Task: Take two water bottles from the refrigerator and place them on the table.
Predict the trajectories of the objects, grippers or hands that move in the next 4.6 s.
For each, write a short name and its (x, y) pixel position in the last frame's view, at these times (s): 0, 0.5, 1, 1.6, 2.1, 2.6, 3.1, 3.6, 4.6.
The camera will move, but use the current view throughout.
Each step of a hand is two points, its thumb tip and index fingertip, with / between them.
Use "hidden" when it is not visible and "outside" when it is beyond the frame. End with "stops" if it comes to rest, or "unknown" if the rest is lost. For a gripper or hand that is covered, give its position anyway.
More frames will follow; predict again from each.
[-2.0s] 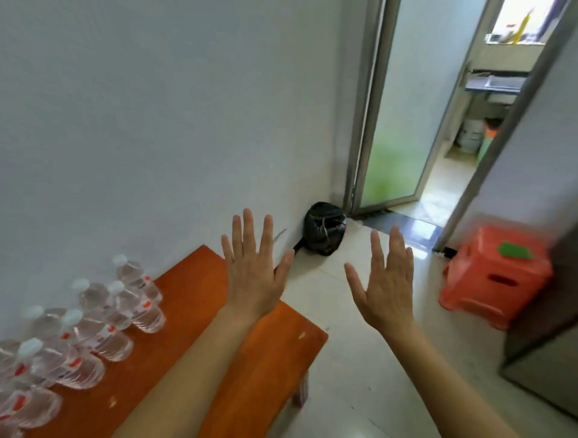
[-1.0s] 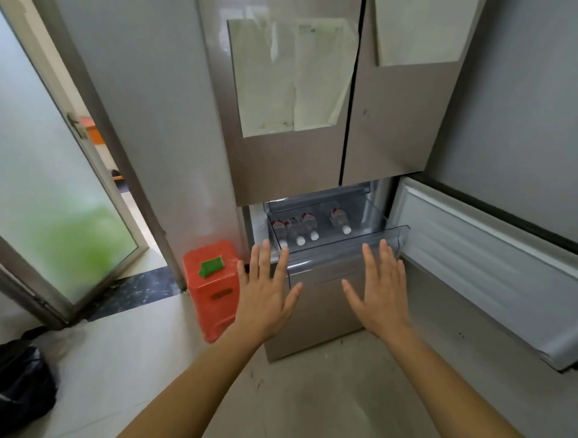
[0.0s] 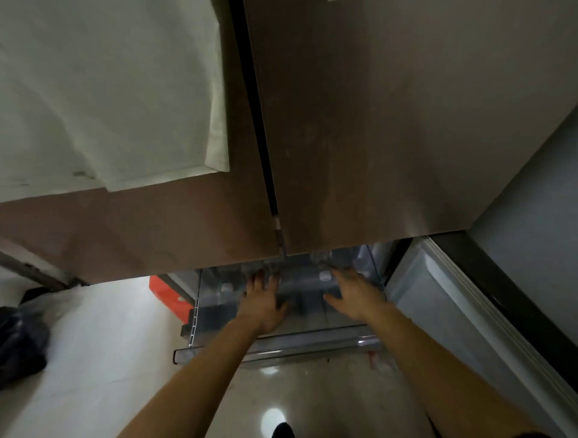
clear water bottle with white cap: (322, 262) (322, 262) (321, 270) (332, 289) (338, 293) (332, 292) (182, 361) outside hidden
clear water bottle with white cap: (273, 266) (273, 266) (278, 276) (269, 283) (298, 301) (277, 302) outside hidden hidden
left hand: (289, 300)/(275, 268) (291, 294)/(281, 270) (289, 304)/(289, 292) (280, 280)/(274, 271) (312, 312)/(296, 282) (290, 308)/(284, 283) (111, 395)/(74, 405) unknown
right hand: (323, 294)/(327, 262) (321, 297)/(317, 266) (323, 311)/(316, 277) (328, 265)/(338, 258) (322, 313)/(345, 273) (321, 310)/(335, 266) (191, 374)/(191, 315) outside unknown

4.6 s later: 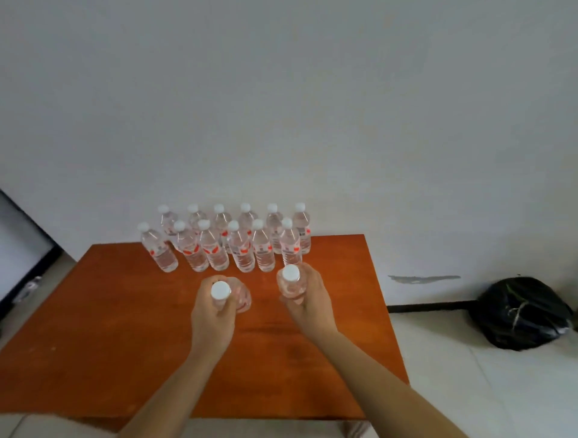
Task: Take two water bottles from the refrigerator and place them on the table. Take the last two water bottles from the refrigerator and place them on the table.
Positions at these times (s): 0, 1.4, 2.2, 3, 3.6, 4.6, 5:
clear water bottle with white cap: (292, 283) (191, 266) stops
clear water bottle with white cap: (231, 294) (161, 261) stops
left hand: (235, 291)/(228, 280) (159, 249)/(158, 240) (219, 273)/(226, 239) unknown
right hand: (281, 298)/(298, 263) (176, 270)/(198, 248) (268, 330)/(309, 314) unknown

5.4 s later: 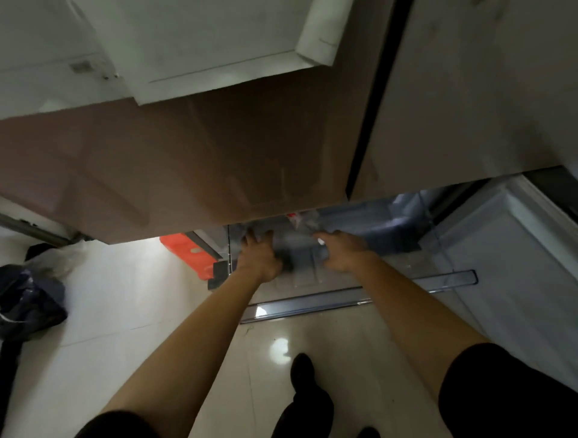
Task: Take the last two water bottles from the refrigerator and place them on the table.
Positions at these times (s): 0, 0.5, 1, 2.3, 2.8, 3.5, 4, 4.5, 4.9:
clear water bottle with white cap: (307, 226) (313, 224) (307, 229) (351, 258) (335, 323) hidden hidden hidden hidden
clear water bottle with white cap: (256, 229) (256, 228) (254, 229) (272, 256) outside hidden hidden hidden hidden
left hand: (279, 262)/(271, 229) (274, 263)/(266, 239) (273, 261)/(267, 247) (287, 266)/(267, 241) outside unknown
right hand: (326, 257)/(312, 234) (335, 264)/(318, 236) (324, 271)/(316, 251) (337, 277)/(347, 243) (324, 373)/(331, 303) unknown

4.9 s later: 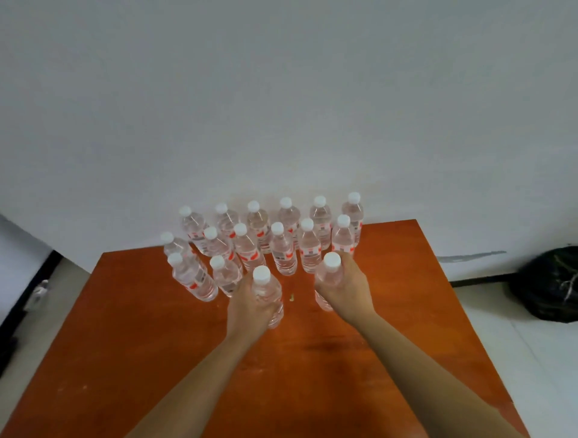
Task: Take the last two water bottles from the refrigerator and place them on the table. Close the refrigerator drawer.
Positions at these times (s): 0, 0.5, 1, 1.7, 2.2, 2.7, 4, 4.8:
clear water bottle with white cap: (329, 282) (310, 270) (307, 272) (309, 275) (309, 275) hidden hidden hidden
clear water bottle with white cap: (267, 295) (265, 268) (267, 269) (266, 284) (266, 284) hidden hidden hidden
left hand: (284, 299)/(264, 271) (278, 276)/(266, 253) (272, 281)/(266, 251) (261, 239)/(254, 212) outside unknown
right hand: (313, 284)/(329, 254) (295, 268)/(310, 249) (293, 271)/(307, 249) (319, 258)/(337, 232) unknown

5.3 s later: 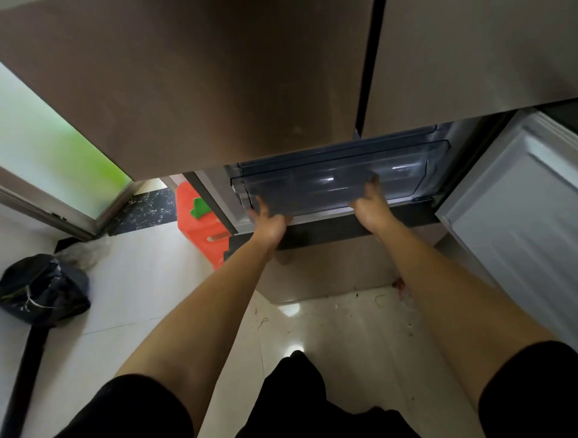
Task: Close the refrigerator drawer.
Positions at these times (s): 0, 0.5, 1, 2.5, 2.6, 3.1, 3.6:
clear plastic refrigerator drawer: (340, 181) (332, 174) (315, 171) (315, 171) (315, 171) hidden hidden
refrigerator compartment door with white lining: (519, 217) (519, 217) (519, 217) (371, 244) (362, 232) (360, 204) (354, 197)
left hand: (288, 218)/(259, 194) (283, 205)/(265, 187) (376, 198)/(356, 169) (263, 426)/(278, 389) (225, 371)/(229, 334) (167, 204)/(177, 224) (201, 202)/(183, 190)
right hand: (354, 205)/(369, 172) (345, 199)/(345, 167) (552, 200)/(544, 179) (338, 396)/(372, 331) (317, 346)/(348, 308) (311, 209)/(360, 186) (290, 207)/(347, 159)

